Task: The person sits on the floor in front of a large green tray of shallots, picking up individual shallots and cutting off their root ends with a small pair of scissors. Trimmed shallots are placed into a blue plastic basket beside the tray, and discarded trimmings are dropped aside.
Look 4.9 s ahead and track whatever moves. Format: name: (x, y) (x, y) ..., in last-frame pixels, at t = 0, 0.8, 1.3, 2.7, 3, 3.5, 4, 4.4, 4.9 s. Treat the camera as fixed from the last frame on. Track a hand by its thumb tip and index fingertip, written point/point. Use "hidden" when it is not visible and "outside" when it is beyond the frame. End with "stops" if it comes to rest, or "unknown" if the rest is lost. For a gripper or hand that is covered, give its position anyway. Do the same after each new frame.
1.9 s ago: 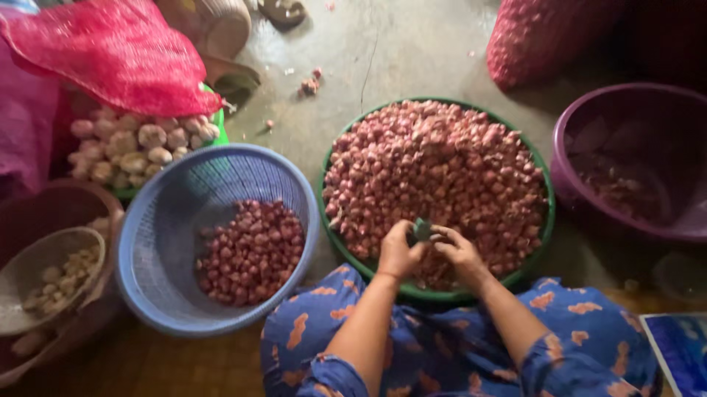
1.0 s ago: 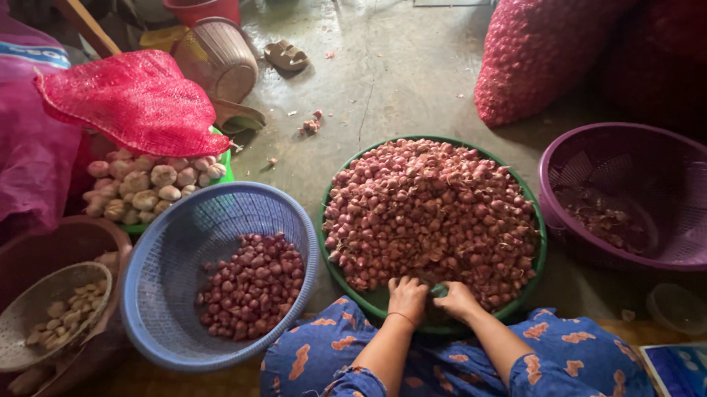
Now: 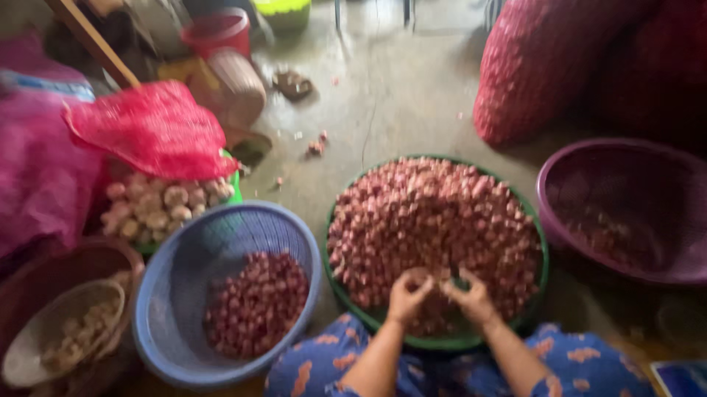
small red shallot: (429, 283) (437, 275) (444, 279) (441, 277) hidden hidden hidden hidden hidden
left hand: (437, 276)/(432, 264) (433, 276)/(435, 269) (439, 280)/(443, 276) (432, 281)/(435, 262) (413, 296)/(415, 296) (446, 292)/(445, 279) (441, 286)/(439, 278) (437, 284)/(435, 275) (435, 283)/(431, 277)
right hand: (440, 278)/(436, 268) (451, 289)/(442, 271) (453, 291)/(446, 280) (463, 281)/(453, 274) (457, 296)/(461, 288) (441, 294)/(437, 289) (450, 282)/(450, 282) (450, 289)/(440, 279) (451, 290)/(440, 276)

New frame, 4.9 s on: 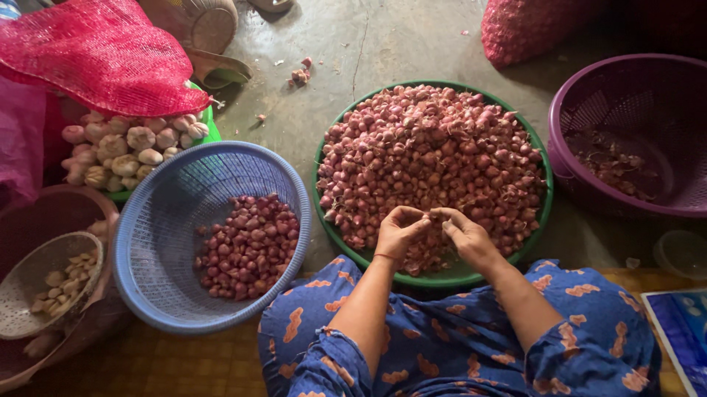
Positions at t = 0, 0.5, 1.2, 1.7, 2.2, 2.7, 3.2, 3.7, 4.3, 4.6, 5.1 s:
small green-handled knife: (447, 223) (450, 228) (461, 221) (472, 222) (455, 232) (453, 227) (451, 223) (442, 220) (441, 224) (443, 225) (439, 221)
left hand: (427, 218)/(424, 212) (427, 218)/(427, 209) (432, 222)/(435, 218) (400, 202)/(400, 203) (421, 216)/(418, 213) (419, 221)/(418, 219) (437, 222)/(441, 222) (427, 210)/(428, 207) (435, 216)/(431, 215) (438, 222)/(432, 220) (445, 231)/(446, 214)
right hand: (443, 225)/(433, 211) (448, 218)/(434, 207) (443, 228)/(446, 193) (454, 219)/(458, 206) (438, 234)/(442, 218) (433, 261)/(434, 238) (429, 226)/(428, 224) (441, 221)/(433, 207) (440, 225)/(436, 215) (444, 215)/(437, 213) (457, 195)/(444, 180)

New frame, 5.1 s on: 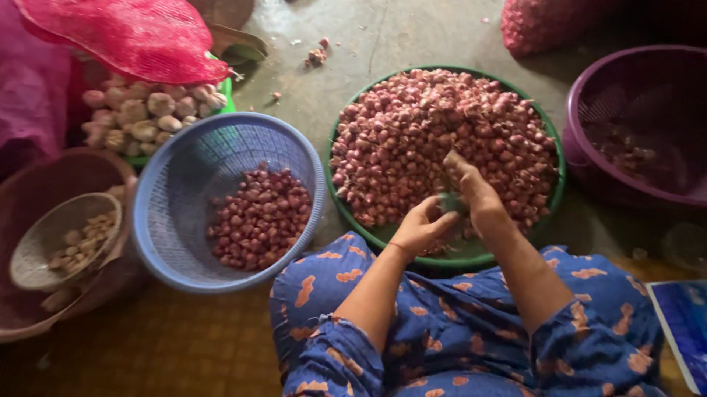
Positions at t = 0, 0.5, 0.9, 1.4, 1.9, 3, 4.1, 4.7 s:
small green-handled knife: (449, 201) (409, 179) (414, 185) (420, 196) (426, 189) (475, 199) (459, 211) (456, 212)
handful of shallot peels: (445, 243) (431, 239) (426, 250) (492, 192) (639, 143) (636, 163) stops
left hand: (454, 211)/(456, 195) (423, 188)/(414, 185) (426, 195)/(416, 190) (432, 206)/(425, 203) (435, 202)/(421, 192) (451, 212)/(453, 206) (442, 205)/(442, 204) (439, 210)/(435, 196)
right hand: (469, 175)/(456, 160) (422, 242)/(429, 220) (403, 252)/(410, 252) (475, 176)/(468, 183) (598, 140)/(610, 127) (455, 199)/(452, 201) (455, 212)/(448, 205) (459, 210)/(446, 200)

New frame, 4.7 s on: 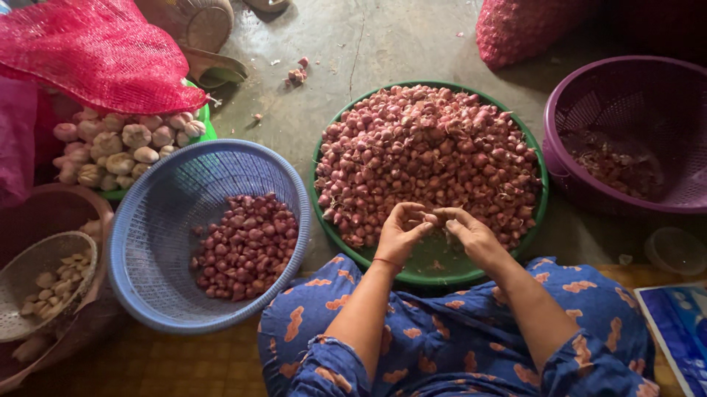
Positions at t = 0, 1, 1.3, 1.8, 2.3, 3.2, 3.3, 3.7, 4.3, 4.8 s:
small green-handled knife: (446, 225) (437, 226) (445, 229) (440, 227) (446, 227) (448, 228) (451, 230) (453, 230) (448, 224) (478, 197)
left hand: (429, 224)/(424, 210) (425, 223)/(413, 208) (425, 223)/(414, 205) (425, 223)/(413, 205) (424, 221)/(425, 214) (426, 225)/(417, 208) (426, 226)/(417, 209) (425, 223)/(421, 212) (424, 223)/(417, 207) (418, 215)/(418, 209)
right hand: (448, 223)/(435, 213) (440, 229)/(429, 215) (443, 228)/(431, 211) (443, 227)/(432, 214) (446, 226)/(434, 214) (449, 226)/(434, 216) (449, 223)/(435, 214) (450, 223)/(438, 210) (448, 224)/(436, 211) (459, 196)/(466, 181)

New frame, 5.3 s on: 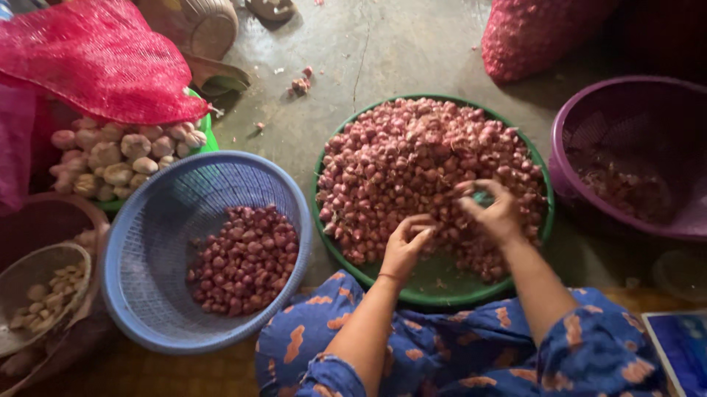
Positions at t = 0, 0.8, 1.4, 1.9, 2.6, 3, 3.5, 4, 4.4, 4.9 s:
small green-handled knife: (481, 197) (456, 237) (459, 233) (466, 241) (448, 244) (454, 245) (448, 242) (456, 238) (456, 241) (456, 245)
left hand: (429, 230)/(430, 218) (434, 228)/(443, 231) (427, 229)/(435, 233) (429, 232)/(428, 229) (433, 239)/(427, 236) (443, 246)/(435, 240) (429, 237)/(426, 231) (435, 242)/(430, 231) (432, 243)/(427, 229) (427, 242)/(427, 225)
right hand: (460, 198)/(462, 184) (435, 238)/(438, 227) (441, 243)/(441, 229) (465, 221)/(455, 215) (443, 247)/(436, 234) (445, 242)/(439, 239) (447, 246)/(440, 229) (456, 233)/(449, 223) (451, 243)/(441, 230) (455, 240)/(442, 230)

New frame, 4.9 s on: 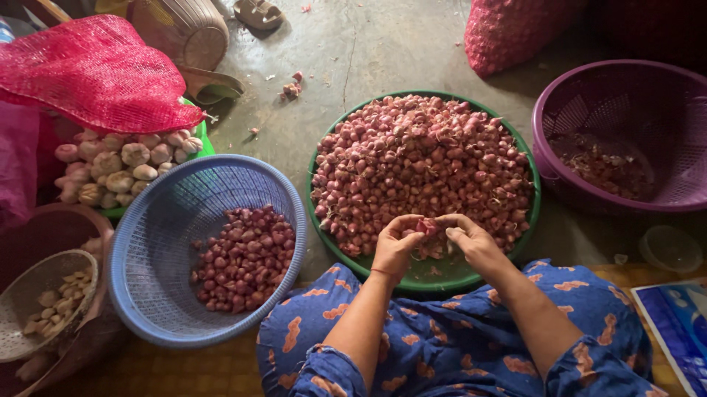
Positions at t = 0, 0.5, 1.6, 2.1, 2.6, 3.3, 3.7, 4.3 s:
small green-handled knife: (450, 235) (450, 230) (456, 226) (453, 231) (448, 229) (450, 223) (441, 234) (434, 229)
plump pink-red shallot: (426, 226) (432, 231) (435, 239) (427, 237) (425, 237) hidden hidden hidden
left hand: (421, 234)/(421, 218) (421, 235)/(427, 224) (432, 236)/(437, 233) (439, 242)/(431, 225) (441, 236)/(428, 221) (357, 207)/(346, 190) (348, 209)/(351, 210) (404, 223)/(403, 217)
right hand: (448, 230)/(436, 221) (436, 231)/(431, 224) (442, 226)/(442, 228) (436, 231)/(438, 237) (431, 232)/(432, 227) (436, 231)/(431, 218) (426, 237)/(422, 228) (414, 234)/(408, 224)

